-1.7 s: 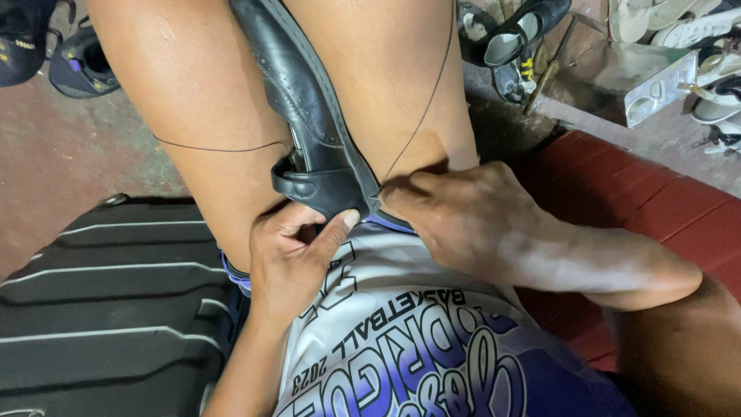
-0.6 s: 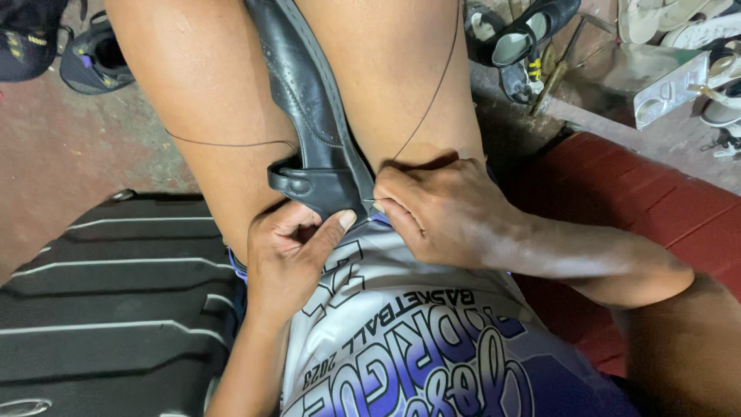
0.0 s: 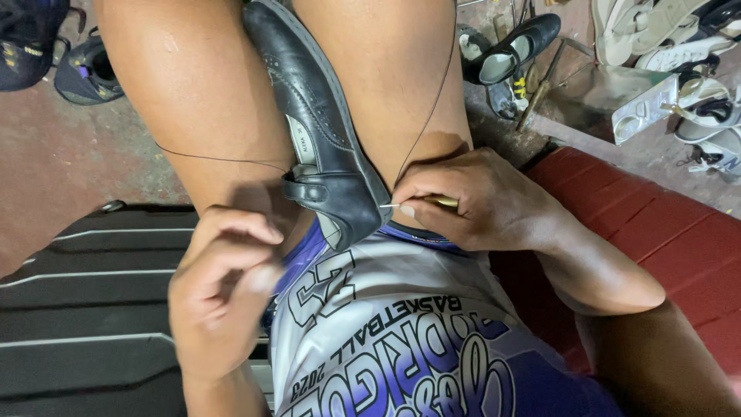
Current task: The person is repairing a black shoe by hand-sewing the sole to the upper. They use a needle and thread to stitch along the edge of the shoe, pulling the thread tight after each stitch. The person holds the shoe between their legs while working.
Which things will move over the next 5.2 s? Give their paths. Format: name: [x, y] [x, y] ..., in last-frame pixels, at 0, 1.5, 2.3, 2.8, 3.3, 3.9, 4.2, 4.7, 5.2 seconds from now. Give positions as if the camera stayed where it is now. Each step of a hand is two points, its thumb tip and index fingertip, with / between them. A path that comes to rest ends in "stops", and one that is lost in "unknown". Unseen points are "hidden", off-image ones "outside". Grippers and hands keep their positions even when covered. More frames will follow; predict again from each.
black leather strap shoe: [322, 137] [325, 154] [314, 141] [312, 147] [323, 162] [327, 182] [329, 177] [336, 194] [333, 180]
stitching awl: [431, 202] [433, 200] [426, 205] [421, 243] [505, 256] [493, 266] [488, 271] [480, 278] [413, 230]
left hand: [277, 264]/[273, 262] [350, 236]/[339, 241] [397, 228]/[384, 216] [336, 234]/[334, 234] [384, 284]/[391, 215] [415, 293]/[367, 176] [418, 282]/[358, 165] [296, 285]/[308, 262] [286, 264]/[268, 298]
right hand: [406, 208]/[400, 201] [437, 210]/[494, 195] [416, 225]/[446, 207] [403, 241]/[406, 227] [460, 288]/[463, 280] [465, 153]/[470, 149] [475, 202]/[453, 179] [434, 271]/[417, 220] [371, 268]/[370, 216]

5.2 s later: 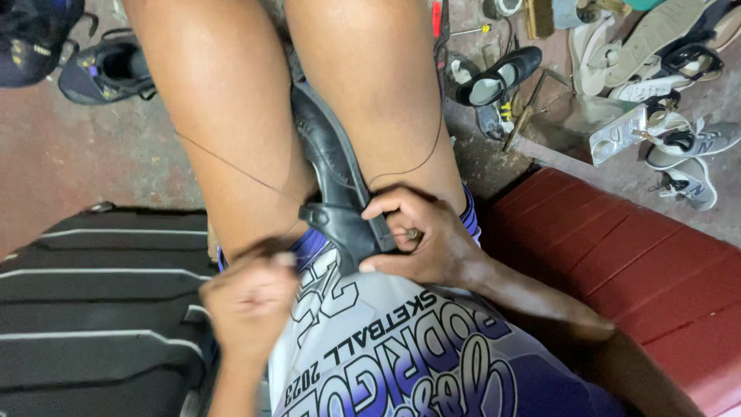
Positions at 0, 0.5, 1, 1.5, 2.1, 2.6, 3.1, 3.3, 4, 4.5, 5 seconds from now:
black leather strap shoe: [339, 183] [340, 183] [340, 184] [341, 182] [335, 172] [340, 171] [329, 169] [332, 167] stops
stitching awl: [411, 235] [412, 237] [409, 241] hidden hidden hidden hidden [398, 240] [386, 231] [382, 230] [388, 235]
black sewing thread: [245, 174] [243, 189] [247, 191] [248, 188] [253, 181] [257, 186] [248, 186] [255, 184] stops
left hand: [285, 264]/[266, 297] [299, 274]/[301, 260] [338, 261]/[311, 274] [334, 258]/[307, 270] [338, 258]/[336, 249] [354, 267]/[348, 249] [348, 252]/[337, 253] [354, 251]/[351, 239] [357, 250]/[344, 253] [356, 247]/[333, 261] [352, 247]/[326, 265]
right hand: [369, 271]/[371, 220] [372, 270]/[372, 218] [367, 274]/[371, 218] [409, 268]/[407, 188] [424, 225]/[425, 243] [389, 217]/[400, 234] [474, 189]/[444, 185] [425, 245]/[398, 232] [415, 248]/[399, 231] [413, 238]/[399, 229] [388, 245]/[391, 237]

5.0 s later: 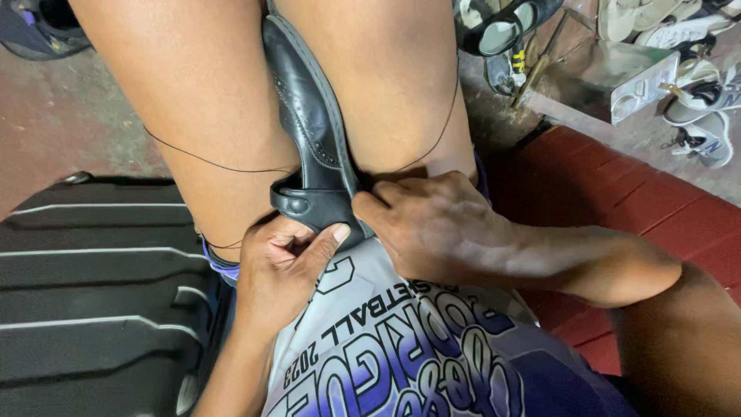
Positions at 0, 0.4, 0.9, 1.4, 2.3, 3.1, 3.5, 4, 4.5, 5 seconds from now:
black leather strap shoe: [317, 137] [324, 156] [334, 160] [325, 160] [330, 148] [318, 134] [310, 124] stops
stitching awl: [383, 218] [389, 224] [430, 222] [387, 227] [392, 217] [460, 205] [467, 209] [476, 216] hidden hidden
black sewing thread: [226, 168] [213, 188] [224, 184] [220, 182] [225, 173] [214, 162] [218, 163] [207, 165] [211, 163] [214, 166]
left hand: [344, 230]/[316, 250] [206, 273]/[217, 268] [328, 251]/[319, 247] [319, 233]/[322, 248] [335, 241]/[338, 236] [363, 250]/[347, 225] [363, 220]/[357, 214] [371, 249]/[390, 173] [404, 257]/[347, 129] [356, 242]/[345, 192]
right hand: [384, 228]/[388, 220] [402, 228]/[398, 220] [413, 230]/[400, 215] [398, 236]/[401, 224] [396, 224]/[405, 211] [428, 219]/[472, 205] [409, 280]/[392, 212] [441, 244]/[448, 233] [514, 66]/[543, 41] [409, 213]/[388, 183]

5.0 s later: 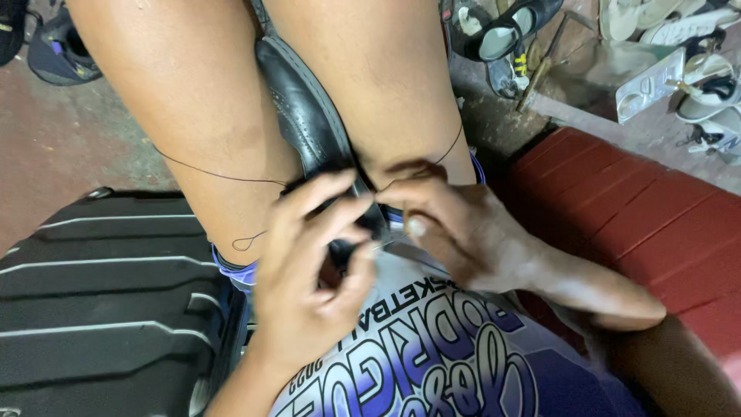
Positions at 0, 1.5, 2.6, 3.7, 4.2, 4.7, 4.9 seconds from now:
black leather strap shoe: [315, 133] [328, 156] [331, 155] [332, 160] [323, 152] stops
stitching awl: hidden [416, 218] [409, 212] hidden hidden [393, 228] [391, 227]
black sewing thread: [226, 177] [231, 188] [239, 185] [235, 193] [225, 180] [233, 181] [233, 181]
left hand: [359, 246]/[345, 199] [334, 243]/[320, 240] [338, 243]/[335, 237] [337, 250]/[334, 243] [340, 236]/[334, 226] [339, 233]/[324, 245] [340, 235]/[327, 243]
right hand: [410, 219]/[389, 190] [392, 255]/[384, 171] [378, 255]/[385, 189] [370, 229]/[393, 235] [437, 182]/[417, 189] [415, 235]/[385, 217] [412, 234]/[383, 215]

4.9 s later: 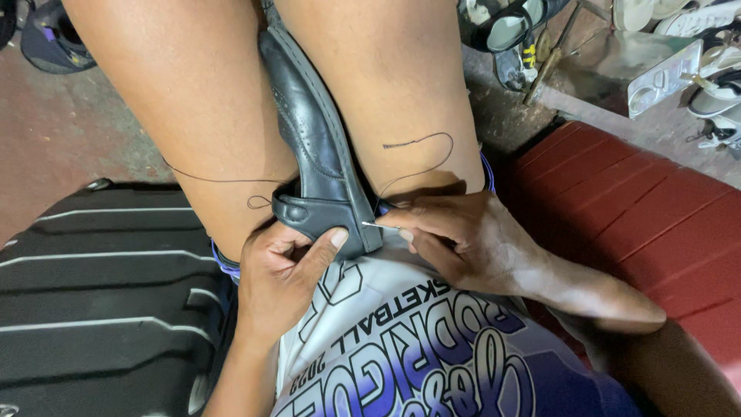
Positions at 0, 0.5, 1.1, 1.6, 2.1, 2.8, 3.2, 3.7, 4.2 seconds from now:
stitching awl: [394, 228] [377, 220] [376, 216] [379, 221] [415, 214] [381, 220] [378, 221] [374, 217] [454, 186]
left hand: [340, 235]/[328, 243] [347, 235]/[321, 251] [349, 228]/[324, 250] [300, 254]/[303, 250] [313, 263]/[310, 243] [318, 235]/[324, 241] [332, 237]/[337, 237] [330, 241]/[326, 250] [316, 240]/[315, 231]
right hand: [415, 235]/[385, 216] [418, 243]/[387, 208] [411, 218]/[385, 208] [387, 217]/[396, 218] [395, 227]/[393, 213] [394, 226]/[393, 223] [391, 235]/[392, 222] [395, 227]/[403, 219] [446, 181]/[477, 177]

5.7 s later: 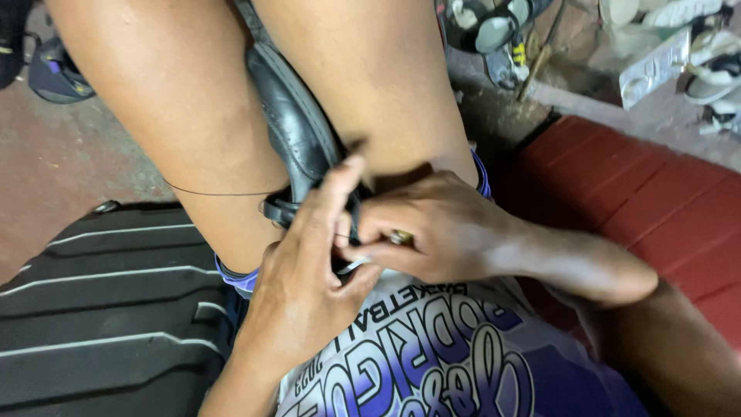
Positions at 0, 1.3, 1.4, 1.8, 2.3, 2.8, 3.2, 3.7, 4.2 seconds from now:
black leather strap shoe: [303, 145] [322, 150] stops
stitching awl: [398, 237] [404, 214] [409, 189] [383, 174] [377, 179] [381, 198] [393, 216] [394, 210] [377, 198]
left hand: [385, 263]/[351, 156] [323, 239]/[317, 231] [326, 239]/[317, 236] [325, 238]/[311, 244] [324, 238]/[313, 241] [330, 231]/[303, 254] [215, 276]/[224, 302] [323, 245]/[312, 233] [325, 236]/[307, 250]
right hand: [366, 256]/[385, 250] [418, 209]/[402, 186] [425, 187]/[420, 180] [412, 172]/[401, 168] [404, 179]/[386, 173] [388, 217]/[377, 180] [354, 253]/[354, 183] [358, 258]/[351, 184] [373, 260]/[368, 160]

